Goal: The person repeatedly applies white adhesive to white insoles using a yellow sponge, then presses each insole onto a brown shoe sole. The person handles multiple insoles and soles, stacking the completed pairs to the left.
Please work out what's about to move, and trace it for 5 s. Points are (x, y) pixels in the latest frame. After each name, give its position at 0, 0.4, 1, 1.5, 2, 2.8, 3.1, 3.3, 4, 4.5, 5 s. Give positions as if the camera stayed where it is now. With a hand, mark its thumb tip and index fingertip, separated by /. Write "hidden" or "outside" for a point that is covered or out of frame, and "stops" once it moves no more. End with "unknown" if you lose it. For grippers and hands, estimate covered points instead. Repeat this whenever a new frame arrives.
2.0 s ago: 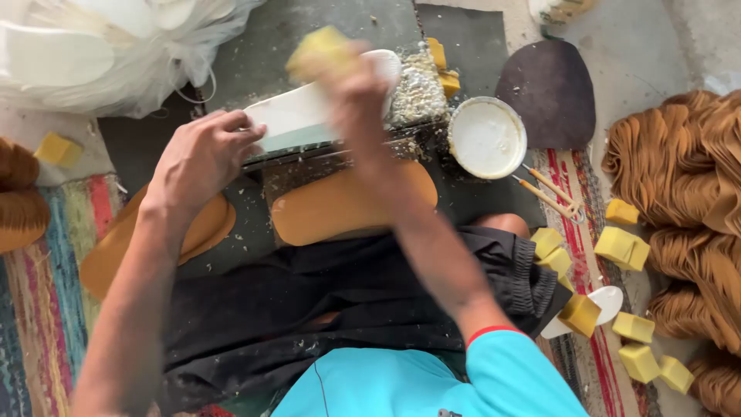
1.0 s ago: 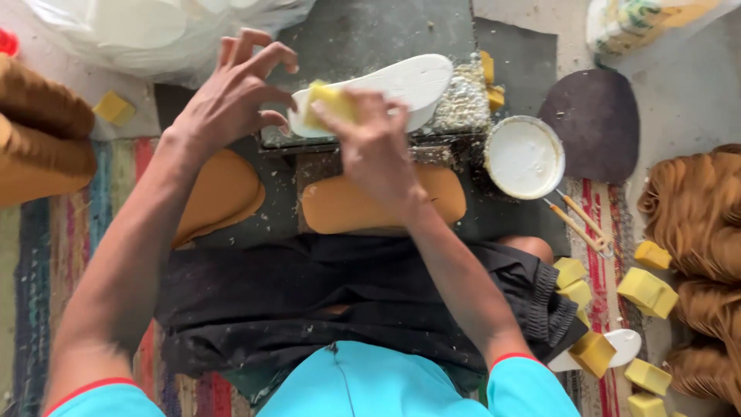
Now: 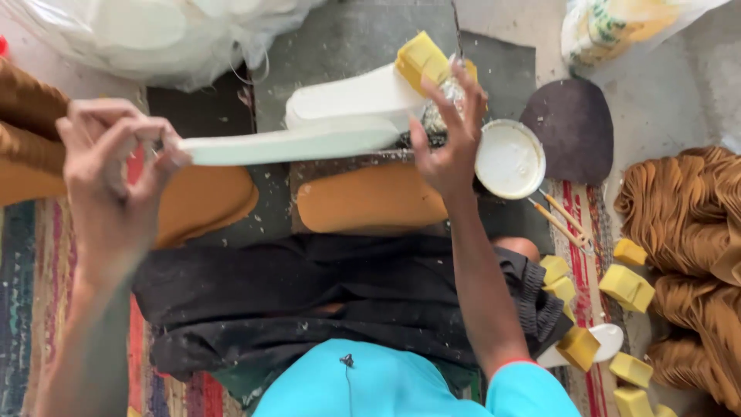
yellow glue sponge: (423, 63) (417, 83) stops
white insole: (289, 145) (339, 219) (369, 197) (377, 194) (379, 195) (375, 194) (375, 194) (375, 194) (375, 194) hidden hidden
brown shoe sole: (199, 199) (199, 199) (199, 199) (199, 199) (199, 199) (199, 199) (199, 199) (170, 195) (311, 254) (373, 188) (369, 189)
left hand: (190, 149)/(173, 143) (260, 229)/(256, 226) (313, 201)/(293, 183) (319, 201)/(302, 186) (322, 204)/(314, 167) (91, 253)/(85, 249) (114, 249)/(104, 254) (113, 230)/(103, 232) (234, 248)/(227, 241) (297, 203)/(290, 197) (296, 202)/(290, 194)
right hand: (414, 122)/(428, 79) (422, 221)/(420, 211) (425, 200)/(442, 188) (403, 211)/(405, 179) (393, 213)/(397, 186) (341, 338)/(337, 322) (359, 333)/(353, 317) (359, 297)/(355, 291) (387, 266)/(389, 261) (430, 192)/(438, 173) (427, 186)/(437, 175)

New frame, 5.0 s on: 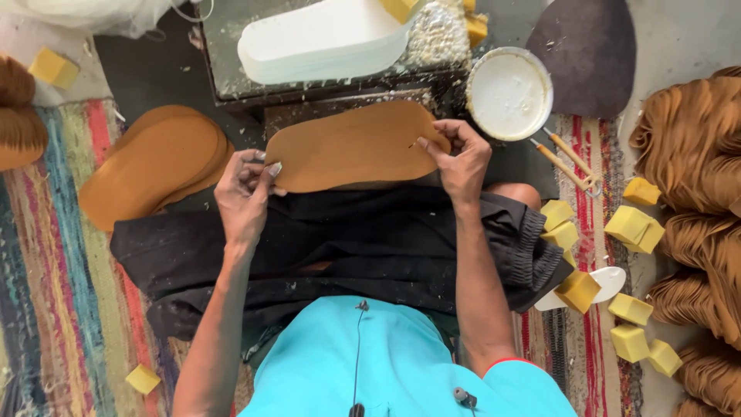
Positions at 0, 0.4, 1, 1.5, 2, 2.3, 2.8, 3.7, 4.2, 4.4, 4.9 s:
yellow glue sponge: (402, 8) (402, 8) (488, 12) (522, 77) outside (288, 5) (325, 18) (470, 25) (371, 26) stops
white insole: (324, 31) (324, 31) (324, 31) (324, 31) (324, 31) (324, 31) (324, 31) (324, 31) (240, 130) (293, 170) (339, 210)
brown shoe sole: (357, 145) (358, 146) (330, 151) stops
left hand: (275, 165)/(268, 155) (267, 158)/(255, 150) (268, 81)/(246, 56) (261, 68)/(249, 46) (245, 76)/(254, 57) (270, 85)/(249, 63) outside (235, 76)/(241, 57) (87, 141)/(74, 126) (189, 201)/(178, 189) (250, 234)/(243, 222)
right hand: (423, 138)/(435, 124) (486, 172)/(493, 167) (484, 47)/(509, 17) (517, 97)/(538, 83) (391, 32)/outside (401, 4)/outside (306, 37)/(303, 8) (472, 47)/(493, 10) (391, 109)/(381, 57) (407, 171)/(400, 159) (417, 167)/(422, 138)

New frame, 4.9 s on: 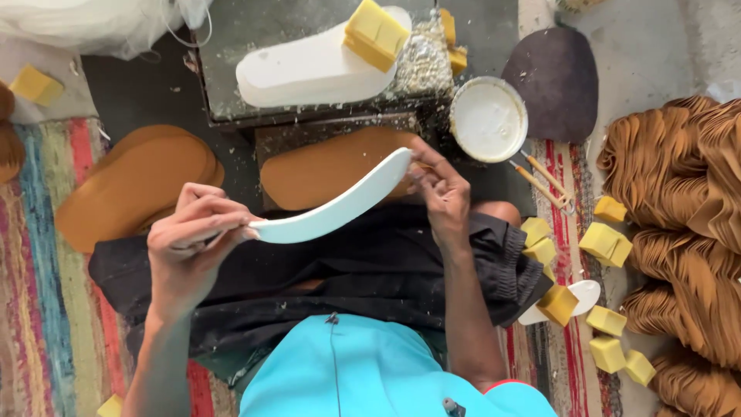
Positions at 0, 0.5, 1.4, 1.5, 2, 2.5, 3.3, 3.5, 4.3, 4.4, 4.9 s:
white insole: (342, 210) (358, 150) (352, 154) (352, 155) (355, 155) (351, 156) (351, 156) (351, 156) (351, 156) (351, 156) hidden
brown shoe sole: (133, 183) (133, 183) (133, 183) (133, 183) (133, 183) (143, 167) (166, 166) (304, 213) (347, 219) (310, 224) (352, 151)
left hand: (257, 230)/(251, 218) (289, 166)/(257, 124) (290, 165)/(270, 141) (291, 165)/(269, 143) (295, 165)/(274, 142) (104, 170)/(99, 176) (231, 196)/(244, 180) (238, 234)/(231, 228) (327, 264)/(373, 228) (246, 243)/(250, 215) (280, 157)/(256, 128)
right hand: (414, 170)/(418, 143) (425, 154)/(437, 132) (374, 176)/(374, 144) (374, 175)/(374, 147) (375, 177)/(377, 147) (357, 237)/(355, 233) (346, 221)/(370, 199) (343, 208)/(369, 150) (360, 208)/(356, 162) (357, 244)/(349, 216) (418, 149)/(421, 137)

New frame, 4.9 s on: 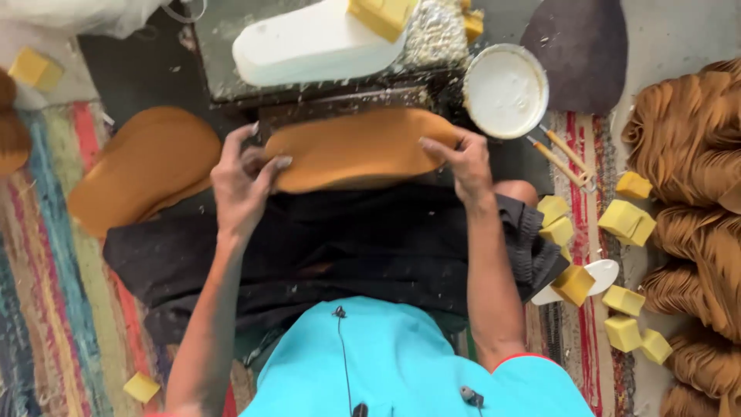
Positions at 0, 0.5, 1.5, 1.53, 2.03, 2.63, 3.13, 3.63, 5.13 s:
yellow glue sponge: (382, 15) (382, 15) (382, 15) (382, 15) (524, 92) (367, 8) (291, 12) outside (397, 24)
white insole: (315, 35) (315, 35) (315, 35) (315, 35) (315, 35) (315, 35) (315, 35) (315, 35) (279, 111)
brown shoe sole: (359, 148) (362, 149) (360, 166) stops
left hand: (285, 156)/(259, 126) (284, 161)/(259, 134) (266, 134)/(265, 121) (273, 117)/(261, 97) (262, 77)/(246, 23) (248, 75)/(260, 62) (236, 73)/(262, 61) outside (148, 117)/(152, 107)
right hand: (429, 142)/(432, 130) (425, 148)/(432, 138) (440, 94)/(464, 95) (423, 78)/(453, 66) (516, 114)/(533, 93) (360, 58)/(368, 16) (331, 40)/(319, 6) (336, 18)/outside (406, 117)/(397, 80)

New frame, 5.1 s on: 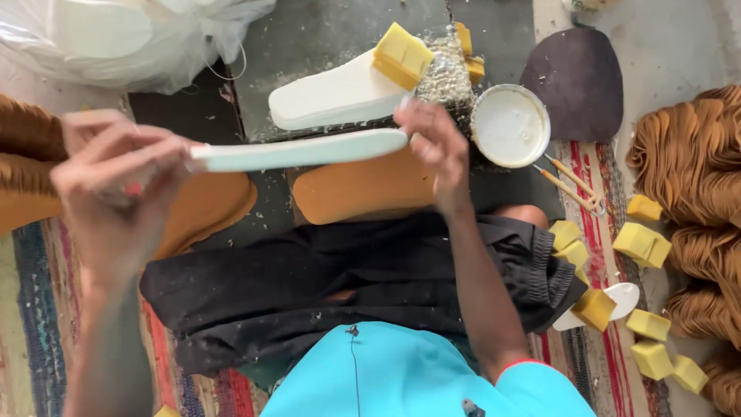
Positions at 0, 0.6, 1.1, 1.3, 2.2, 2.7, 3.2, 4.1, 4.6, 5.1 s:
white insole: (301, 152) (377, 179) (379, 180) (379, 183) (377, 188) (355, 201) stops
brown shoe sole: (203, 206) (203, 206) (203, 206) (203, 206) (203, 206) (203, 206) (183, 210) (166, 246) (178, 211) (183, 201)
left hand: (193, 161)/(198, 153) (309, 193)/(283, 169) (313, 193)/(291, 177) (316, 195)/(295, 179) (315, 196)/(308, 164) (153, 216)/(154, 224) (194, 196)/(187, 176) (141, 205)/(134, 196) (178, 177)/(151, 161) (169, 206)/(154, 205)
right hand: (412, 151)/(403, 120) (447, 172)/(459, 154) (440, 174)/(451, 168) (440, 188)/(437, 183) (425, 213)/(410, 178) (361, 335)/(350, 318) (358, 307)/(348, 303) (331, 257)/(343, 251) (342, 252)/(351, 244) (506, 201)/(507, 198)

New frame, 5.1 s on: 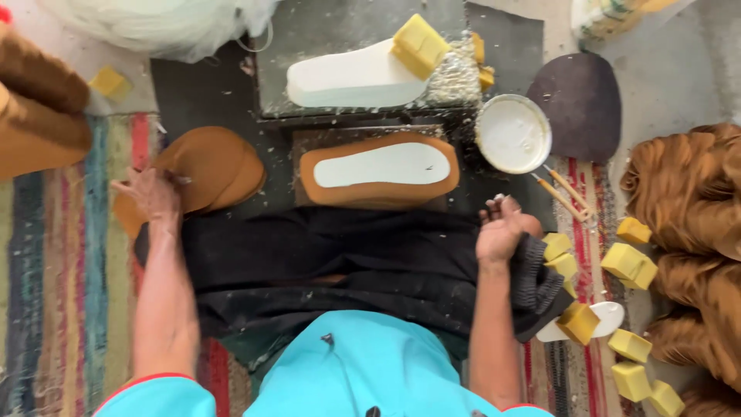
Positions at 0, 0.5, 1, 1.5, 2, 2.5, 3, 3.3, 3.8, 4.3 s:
yellow glue sponge: (419, 46) (419, 46) (419, 46) (419, 46) (419, 46) (442, 47) (509, 123) (423, 62) (342, 41) (400, 53)
brown shoe sole: (195, 171) (223, 156) (386, 180) (384, 162) (383, 155) (389, 143) stops
left hand: (178, 177)/(163, 174) (229, 194)/(239, 186) (305, 219)/(316, 195) (307, 166)/(305, 152) (307, 158)/(300, 146) (299, 97)/(307, 88) (290, 100)/(299, 81) (287, 95)/(298, 85) (274, 98)/(295, 91) (430, 43)/(469, 17)
right hand: (507, 201)/(508, 199) (398, 221)/(439, 186) (440, 186)/(440, 180) (436, 167)/(440, 164) (447, 168)/(467, 169) (440, 74)/(451, 45) (511, 144)/(522, 129) (417, 92)/(428, 81) (365, 74)/(360, 43) (391, 72)/(401, 49)

